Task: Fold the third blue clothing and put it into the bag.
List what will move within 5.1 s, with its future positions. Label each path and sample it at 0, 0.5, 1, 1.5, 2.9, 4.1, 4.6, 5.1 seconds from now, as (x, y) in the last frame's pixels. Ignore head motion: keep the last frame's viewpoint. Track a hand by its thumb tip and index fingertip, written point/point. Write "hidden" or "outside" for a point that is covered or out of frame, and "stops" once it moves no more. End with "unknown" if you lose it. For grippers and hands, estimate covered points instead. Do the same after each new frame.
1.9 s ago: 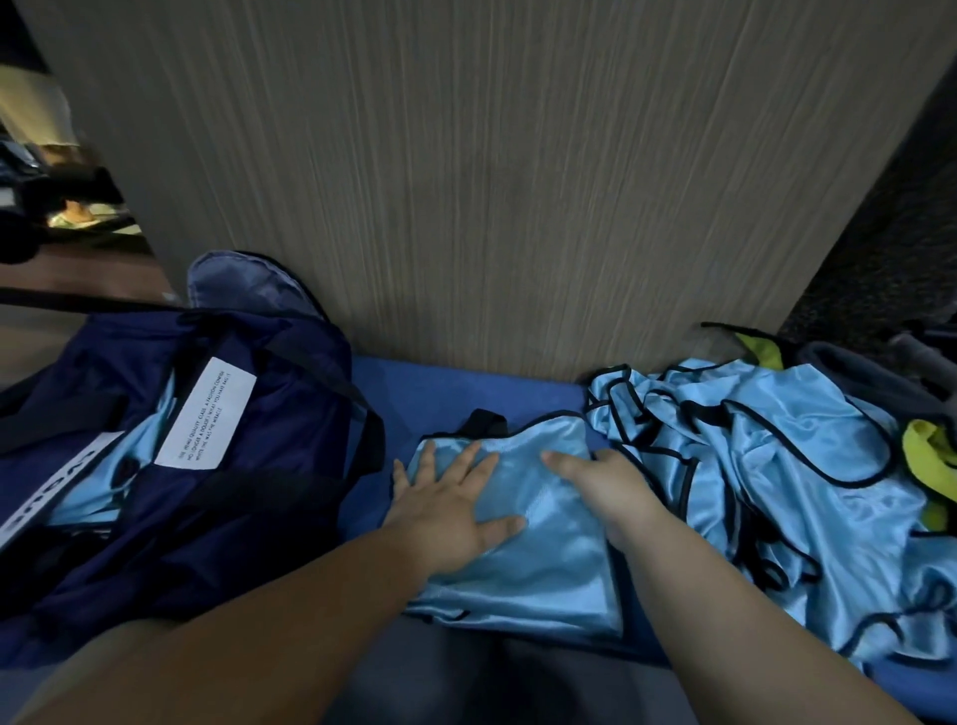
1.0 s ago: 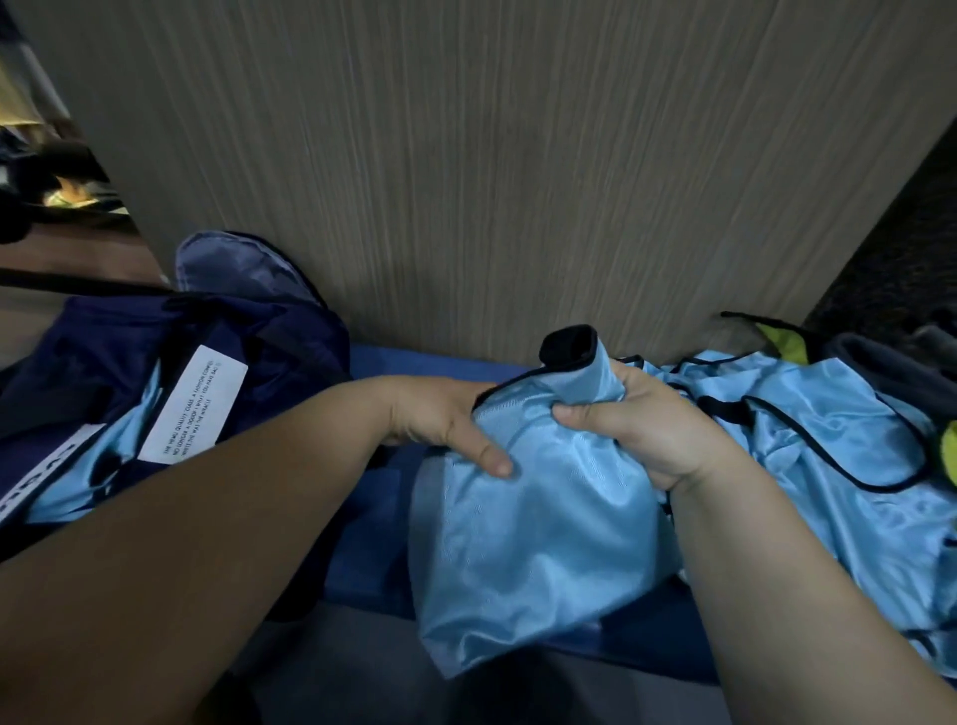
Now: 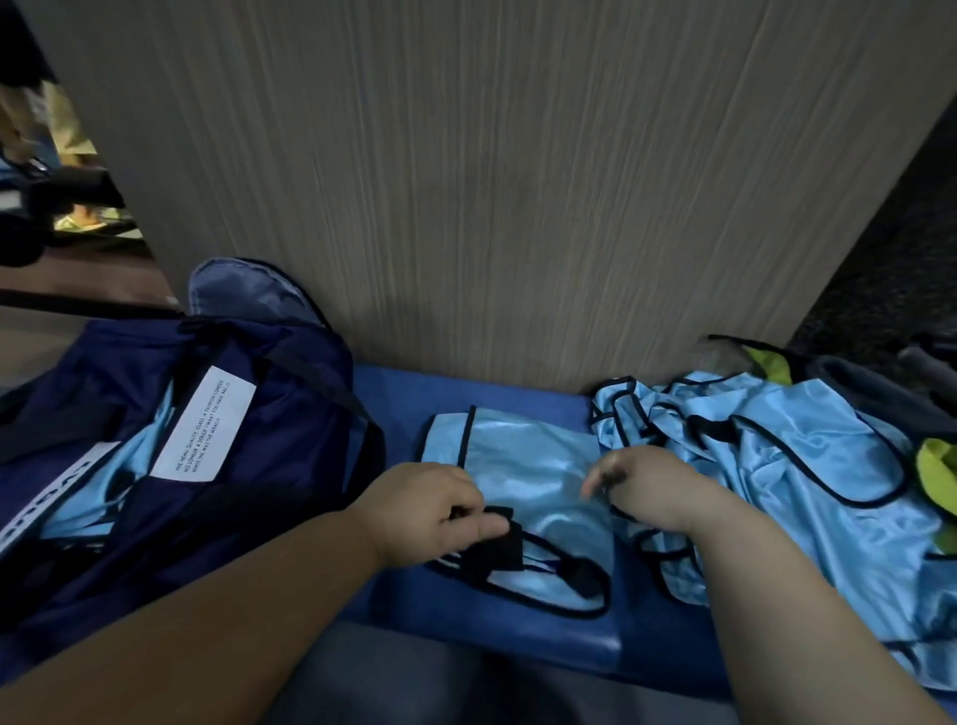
light blue sports vest with black trim: (520, 501) (522, 503) (530, 520) (472, 528) (476, 535) (167, 400) (130, 428) (122, 430)
navy duffel bag: (172, 456) (172, 456) (172, 456) (172, 456) (172, 456) (172, 456) (172, 456) (160, 492)
left hand: (503, 524)/(463, 531) (528, 585)/(528, 492) (503, 458)/(514, 451) (445, 456)/(421, 426) (490, 498)/(476, 460) (156, 391)/(124, 333) (111, 427)/(68, 370) (91, 428)/(130, 384)
right hand: (616, 492)/(582, 498) (546, 526)/(567, 516) (550, 489)/(552, 428) (457, 513)/(455, 469) (490, 488)/(501, 490) (226, 417)/(239, 372) (208, 435)/(213, 425) (207, 438)/(237, 438)

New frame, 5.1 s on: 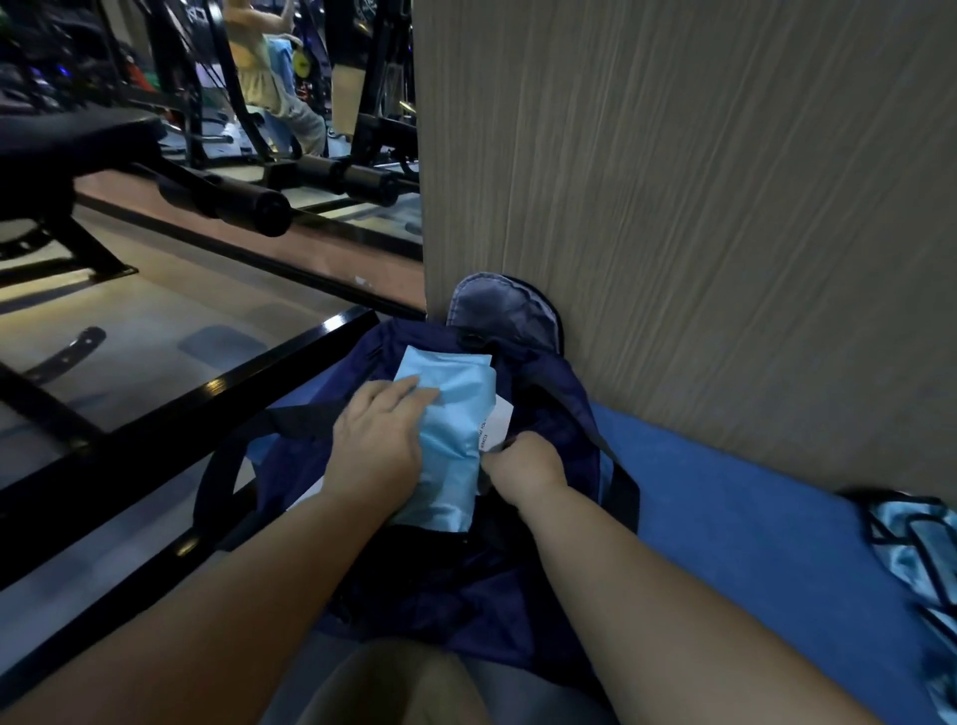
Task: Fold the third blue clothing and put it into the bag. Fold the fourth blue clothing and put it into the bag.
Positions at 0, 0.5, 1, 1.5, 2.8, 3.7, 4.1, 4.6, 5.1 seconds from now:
light blue sports vest with black trim: (446, 437) (458, 428) (511, 430) (478, 451) stops
navy duffel bag: (441, 493) (458, 484) (474, 481) (473, 468) stops
left hand: (409, 423)/(431, 386) (477, 425)/(475, 377) (520, 476)/(543, 423) (435, 433)/(426, 399) (457, 434)/(459, 395) (766, 568)/(740, 515) outside/(922, 651) outside outside
right hand: (477, 450)/(496, 455) (546, 417)/(528, 422) (591, 433)/(566, 440) (528, 444)/(507, 393) (430, 499)/(478, 417) (825, 583)/(846, 536) outside outside outside

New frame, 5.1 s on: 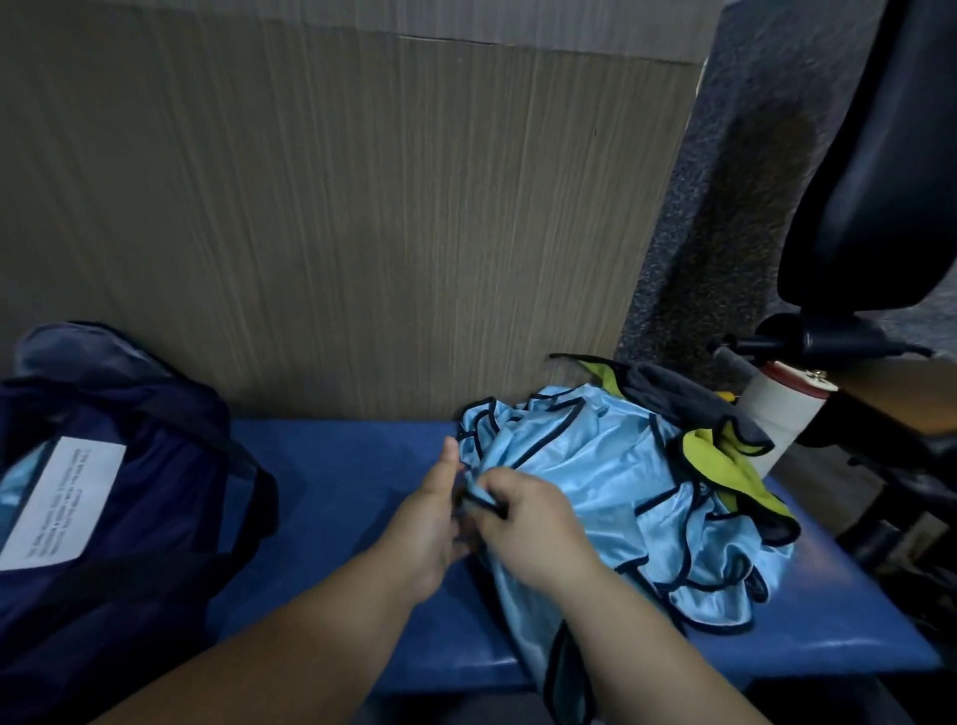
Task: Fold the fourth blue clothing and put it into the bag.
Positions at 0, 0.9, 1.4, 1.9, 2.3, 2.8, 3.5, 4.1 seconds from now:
light blue sports vest with black trim: (576, 501) (477, 503) (494, 521) (466, 547) (426, 508) (440, 519) (447, 521) (459, 546)
left hand: (458, 441)/(499, 469) (402, 380)/(407, 352) (488, 478)/(415, 412) (421, 466)/(417, 457) (301, 427)/(308, 423) (421, 503)/(383, 434) (293, 465)/(270, 426) (417, 531)/(422, 492)
right hand: (471, 506)/(470, 509) (522, 561)/(531, 463) (566, 461)/(548, 443) (534, 464)/(534, 434) (525, 508)/(547, 455) (514, 499)/(508, 478) (663, 428)/(685, 408) (551, 500)/(573, 501)

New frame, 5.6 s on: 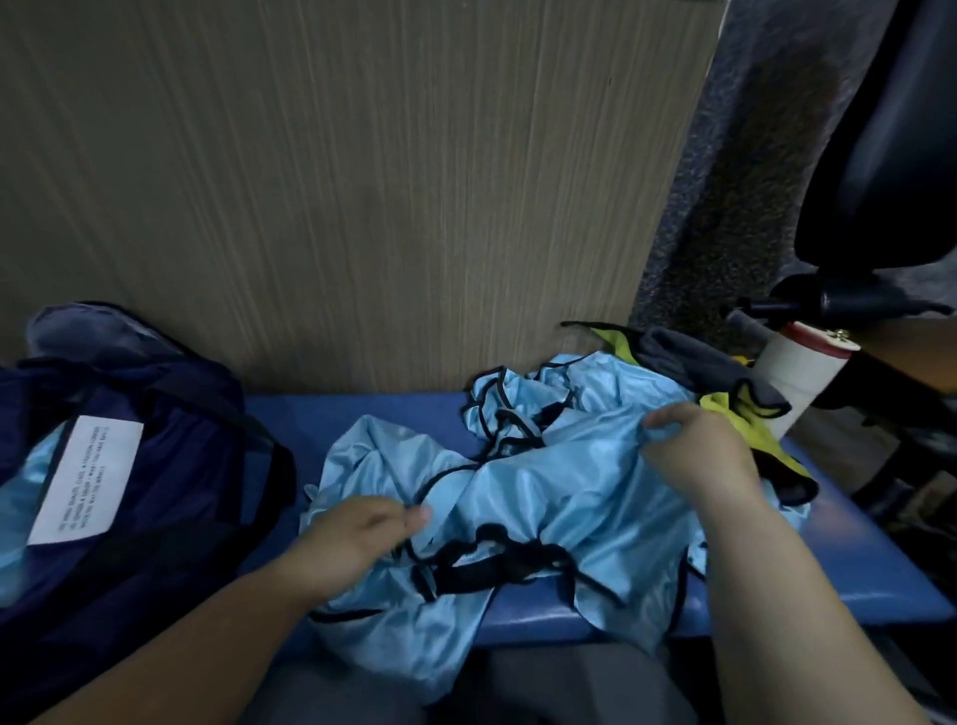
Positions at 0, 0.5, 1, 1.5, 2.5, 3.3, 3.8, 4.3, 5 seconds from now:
light blue sports vest with black trim: (516, 516) (502, 518) (482, 463) (542, 454) (523, 500) (603, 470) (594, 470) (479, 366) (241, 470)
left hand: (437, 505)/(387, 552) (420, 500)/(414, 511) (487, 395)/(482, 348) (422, 496)/(416, 501) (475, 510)/(465, 495) (527, 466)/(520, 438) (466, 371)/(469, 382) (315, 183)/(337, 217) (266, 37)/(295, 33)
right hand: (644, 445)/(637, 429) (618, 391)/(630, 392) (517, 422)/(520, 425) (683, 353)/(670, 366) (581, 458)/(561, 447) (569, 542)/(581, 480) (630, 424)/(619, 415) (573, 225)/(604, 258) (190, 248)/(332, 212)

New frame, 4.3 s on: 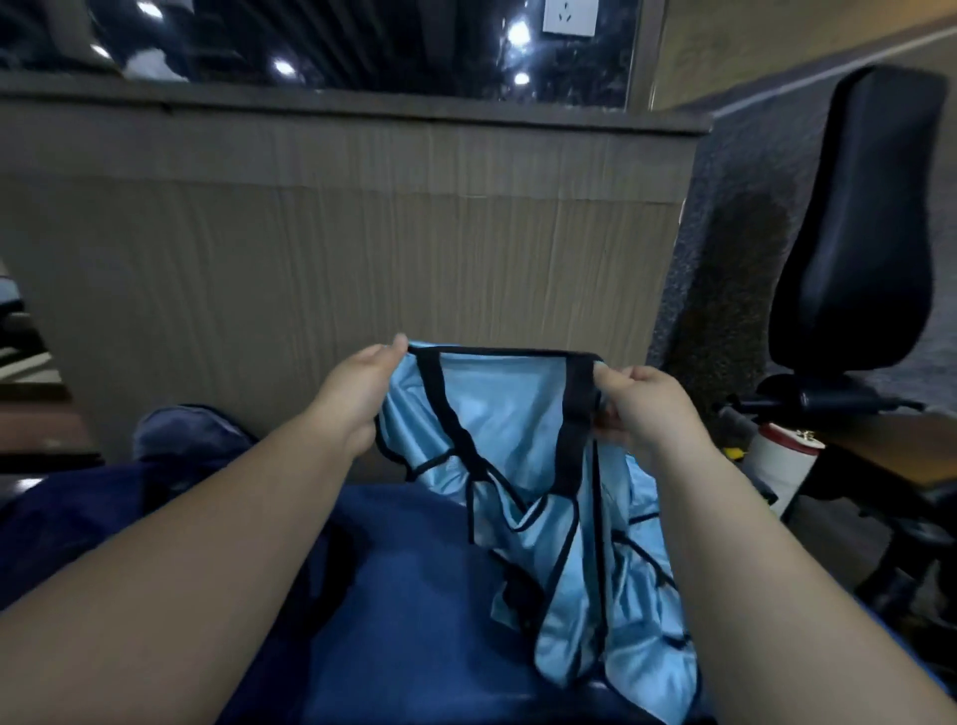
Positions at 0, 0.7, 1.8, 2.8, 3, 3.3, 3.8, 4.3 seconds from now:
light blue sports vest with black trim: (523, 463) (376, 539) (499, 633) (539, 587) (526, 597) (541, 620) (557, 636) (552, 631)
left hand: (410, 335)/(422, 356) (413, 275)/(430, 273) (454, 619)/(453, 581) (457, 587)/(463, 593) (419, 601)/(416, 598) (431, 589)/(425, 569) (493, 599)/(468, 556) (478, 571)/(456, 576)
right hand: (587, 362)/(611, 386) (368, 396)/(438, 365) (512, 629)/(537, 593) (455, 645)/(470, 574) (481, 626)/(488, 617) (588, 557)/(581, 567) (536, 582)/(541, 554) (553, 569)/(594, 577)

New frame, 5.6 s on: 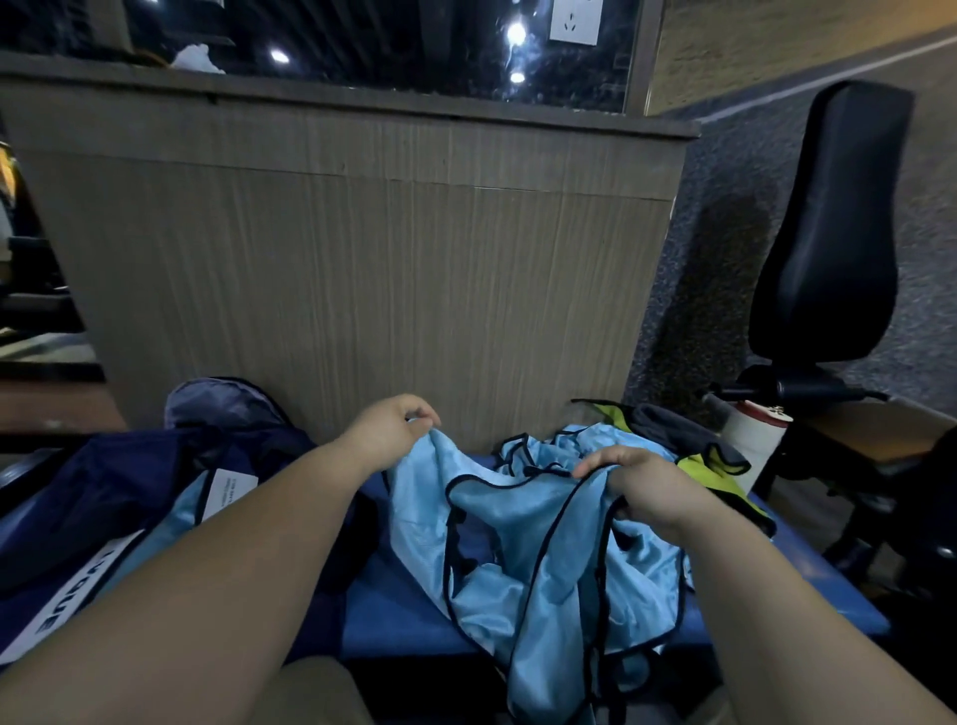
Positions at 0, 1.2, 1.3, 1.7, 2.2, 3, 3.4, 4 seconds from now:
light blue sports vest with black trim: (531, 553) (531, 555) (529, 555) (522, 552) (520, 556) (519, 559) (508, 541) (514, 542)
left hand: (426, 419)/(437, 423) (408, 483)/(435, 448) (398, 481)/(431, 453) (416, 466)/(423, 439) (527, 431)/(523, 423) (523, 424)/(518, 444) (472, 406)/(479, 421) (505, 387)/(511, 417)
right hand: (618, 490)/(574, 483) (627, 436)/(619, 432) (623, 434)/(618, 429) (620, 438)/(584, 416) (554, 431)/(548, 410) (528, 430)/(507, 415) (558, 415)/(536, 403) (527, 423)/(535, 420)

